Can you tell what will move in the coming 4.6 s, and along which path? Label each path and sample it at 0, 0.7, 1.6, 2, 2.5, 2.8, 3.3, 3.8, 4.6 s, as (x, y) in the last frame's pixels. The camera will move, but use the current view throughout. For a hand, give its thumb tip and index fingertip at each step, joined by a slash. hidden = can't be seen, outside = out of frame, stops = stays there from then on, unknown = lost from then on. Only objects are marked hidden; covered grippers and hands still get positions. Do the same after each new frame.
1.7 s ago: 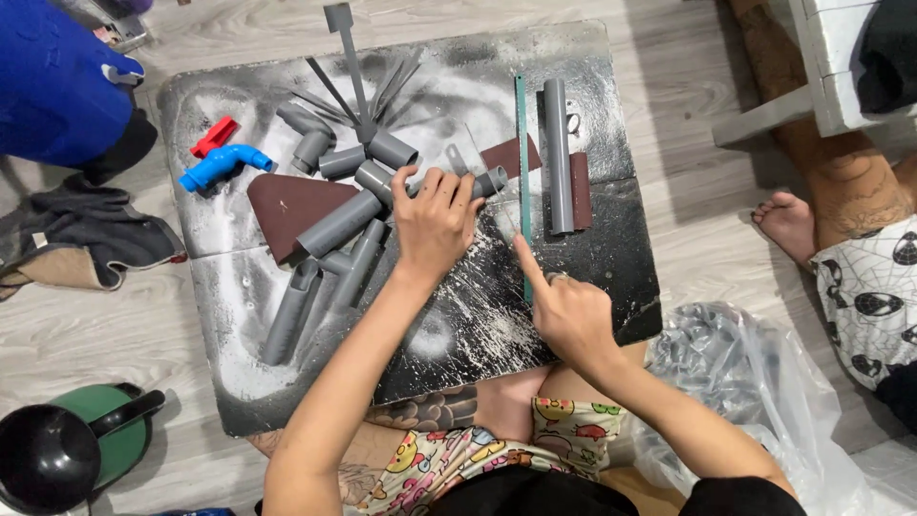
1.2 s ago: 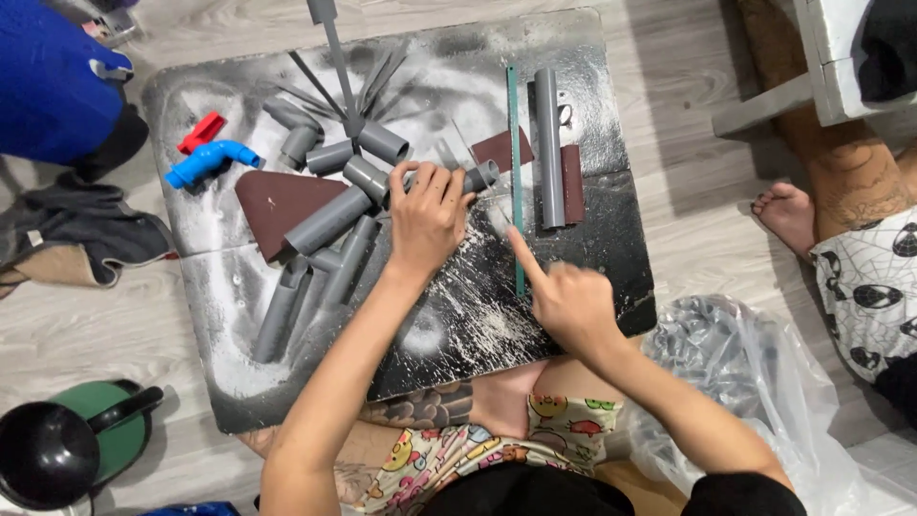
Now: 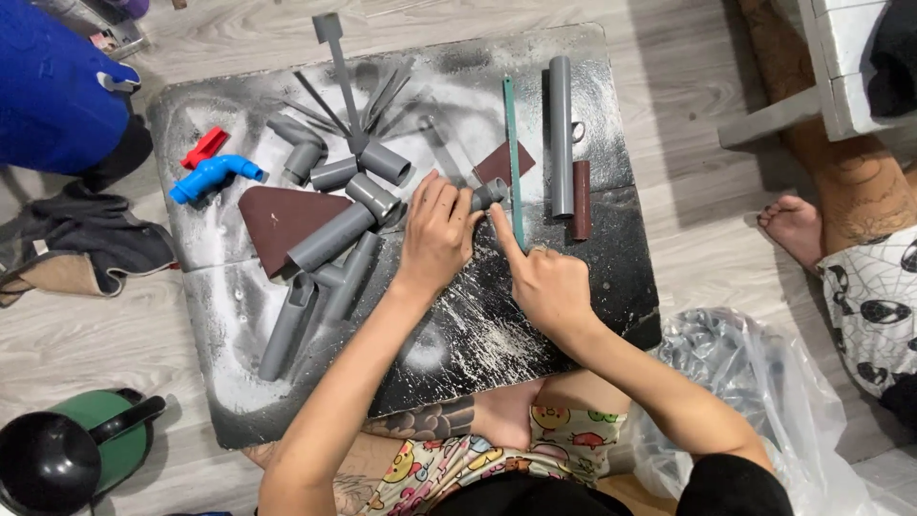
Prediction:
thin hand saw with black handle: (479, 189) (498, 207) (501, 223) (504, 225) (533, 73) (508, 102) (478, 108) (459, 113) (464, 118)
short gray PVC pipe: (481, 196) (481, 198) (482, 196) (479, 195) (484, 195) (484, 199) (470, 208) (464, 227) (460, 231)
left hand: (481, 204)/(469, 189) (482, 206)/(469, 188) (481, 202)/(467, 189) (478, 202)/(463, 187) (487, 205)/(469, 188) (485, 209)/(473, 190) (473, 223)/(478, 193) (468, 226)/(472, 201) (464, 232)/(464, 207)
right hand: (528, 262)/(496, 206) (543, 275)/(510, 229) (552, 277)/(510, 230) (552, 290)/(517, 244) (545, 165)/(545, 100) (510, 167)/(521, 101) (486, 184)/(494, 131) (476, 180)/(483, 122) (477, 183)/(495, 115)

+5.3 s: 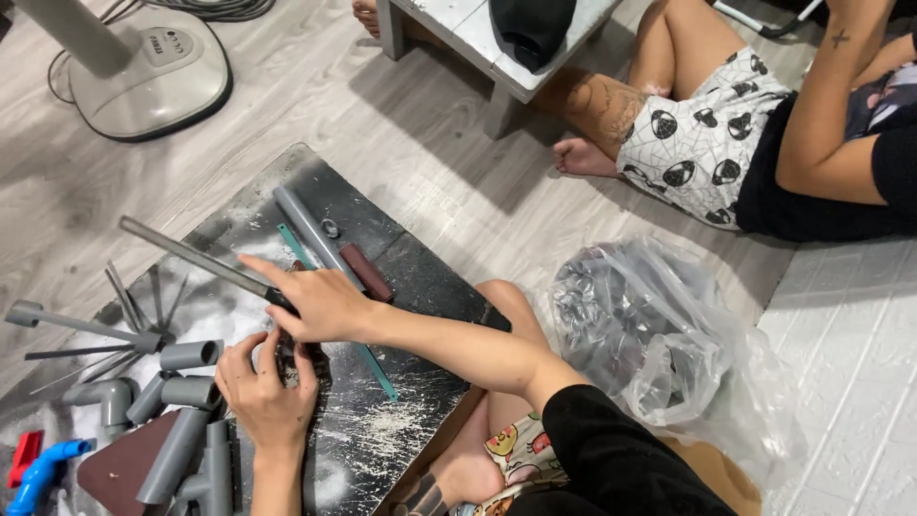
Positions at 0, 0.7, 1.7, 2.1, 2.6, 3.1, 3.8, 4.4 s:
thin hand saw with black handle: (218, 268) (195, 265) (191, 263) (218, 258) (209, 234) (225, 240) (226, 218) (221, 225)
short gray PVC pipe: (285, 353) (282, 346) (279, 343) (283, 339) (281, 340) (279, 324) (282, 332) (282, 332)
left hand: (295, 348)/(276, 329) (299, 344)/(273, 329) (283, 342)/(271, 324) (288, 340)/(266, 322) (277, 337)/(268, 323) (277, 340)/(279, 337) (249, 351)/(254, 348) (247, 346)/(231, 348)
right hand: (278, 306)/(246, 249) (277, 307)/(229, 261) (268, 301)/(233, 268) (282, 297)/(254, 257) (274, 286)/(249, 251) (279, 288)/(258, 250) (285, 273)/(269, 225) (281, 279)/(264, 242)

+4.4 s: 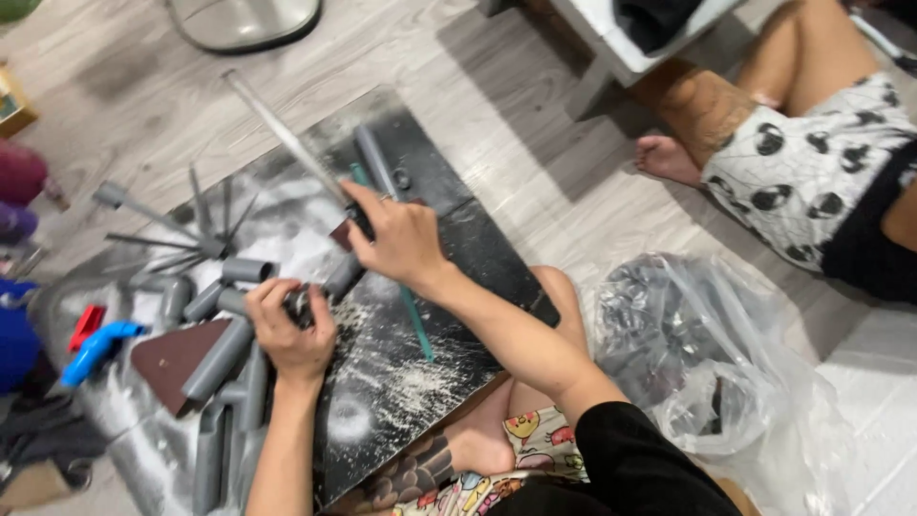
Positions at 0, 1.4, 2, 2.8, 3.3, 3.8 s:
thin hand saw with black handle: (308, 161) (284, 178) (291, 175) (289, 185) (284, 193) (280, 181)
short gray PVC pipe: (341, 278) (341, 278) (341, 278) (337, 272) (340, 270) (320, 267)
left hand: (310, 283)/(297, 281) (315, 282)/(311, 275) (333, 284)/(317, 267) (324, 287)/(313, 267) (329, 282)/(326, 268) (316, 278)/(305, 267)
right hand: (351, 226)/(344, 186) (349, 235)/(326, 201) (357, 232)/(330, 195) (356, 235)/(328, 205) (354, 240)/(323, 209) (347, 236)/(320, 201)

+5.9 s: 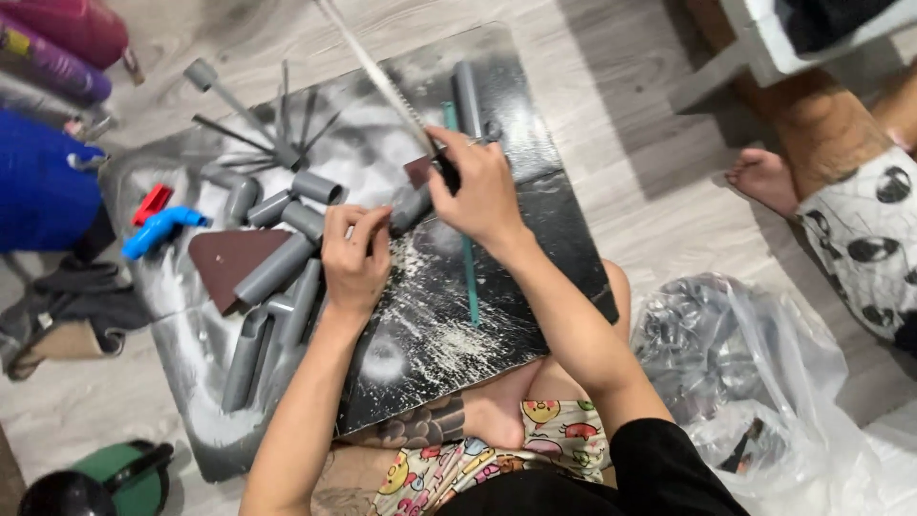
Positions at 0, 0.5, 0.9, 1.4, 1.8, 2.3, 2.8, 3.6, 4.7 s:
thin hand saw with black handle: (394, 97) (391, 114) (391, 110) (376, 113) (376, 106) (381, 118) (372, 120) (358, 125) (374, 197)
short gray PVC pipe: (410, 209) (410, 209) (410, 209) (410, 209) (410, 209) (409, 221) (417, 233) (401, 231) (375, 206)
left hand: (380, 213)/(390, 207) (375, 212)/(370, 188) (374, 217)/(364, 199) (386, 223)/(385, 217) (378, 211)/(374, 204) (367, 226)/(384, 207) (411, 240)/(414, 223) (401, 238)/(399, 212) (366, 220)/(357, 205)
right hand: (433, 174)/(427, 130) (430, 178)/(418, 140) (434, 174)/(422, 137) (422, 176)/(413, 142) (430, 179)/(421, 144) (425, 180)/(415, 141) (426, 181)/(414, 145) (416, 188)/(405, 153) (400, 223)/(388, 208)

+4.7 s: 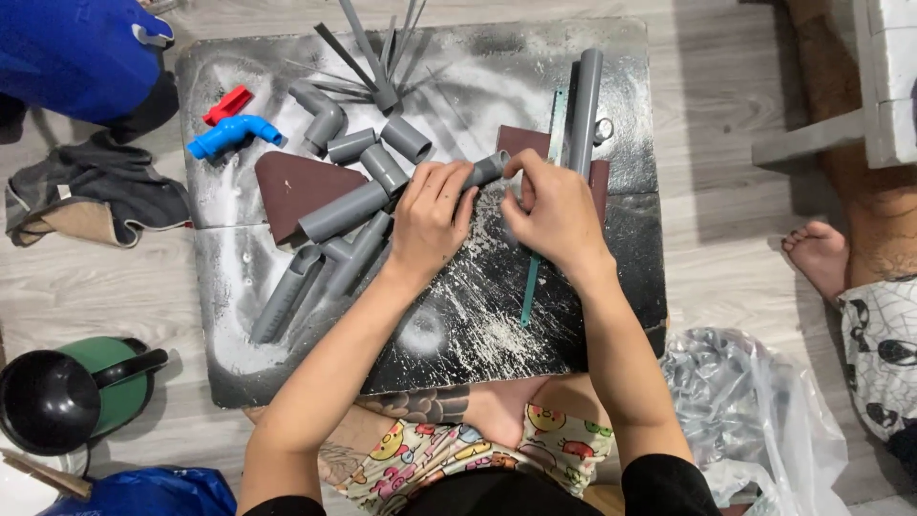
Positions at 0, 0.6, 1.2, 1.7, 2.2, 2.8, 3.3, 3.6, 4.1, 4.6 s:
thin hand saw with black handle: (497, 163) (494, 162) (497, 156) (498, 150) (492, 148) (496, 150) (497, 146) (508, 156) (515, 183) (515, 183)
short gray PVC pipe: (484, 171) (486, 175) (491, 177) (494, 173) (488, 171) (494, 171) (496, 168) (500, 171) (504, 173) (510, 179)
left hand: (476, 183)/(471, 165) (478, 186)/(475, 171) (481, 184)/(481, 170) (481, 181)/(480, 167) (481, 177)/(478, 161) (488, 179)/(483, 160) (490, 176)/(483, 157) (491, 182)/(487, 162) (495, 185)/(488, 166) (500, 187)/(493, 166)
right hand: (512, 198)/(509, 179) (511, 207)/(495, 161) (515, 200)/(496, 161) (516, 200)/(496, 156) (516, 206)/(494, 158) (522, 206)/(503, 160) (524, 203)/(504, 158) (517, 188)/(514, 161) (560, 176)/(529, 130) (550, 171)/(526, 146)

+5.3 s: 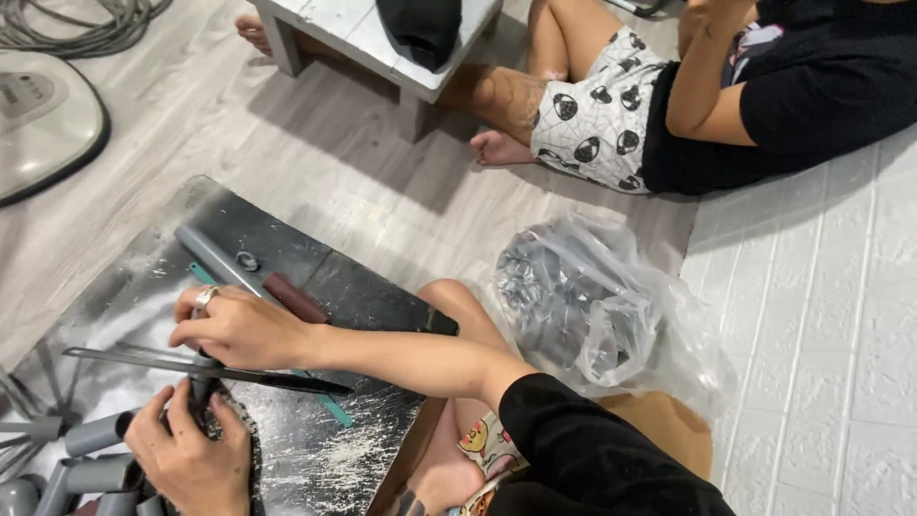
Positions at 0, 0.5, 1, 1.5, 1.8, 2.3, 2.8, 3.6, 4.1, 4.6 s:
left hand: (210, 401)/(184, 383) (219, 404)/(198, 381) (219, 403)/(196, 381) (213, 402)/(190, 379) (215, 408)/(174, 377) (157, 428)/(130, 402) (142, 420)/(127, 416) (156, 422)/(148, 411) (193, 450)/(195, 454) (187, 423)/(193, 422)
right hand: (200, 338)/(181, 340) (213, 335)/(197, 344) (209, 341)/(196, 349) (196, 362)/(191, 354) (194, 365)/(190, 350) (190, 360)/(165, 332) (191, 355)/(167, 327) (169, 394)/(156, 370) (150, 392)/(148, 379) (159, 382)/(161, 385)

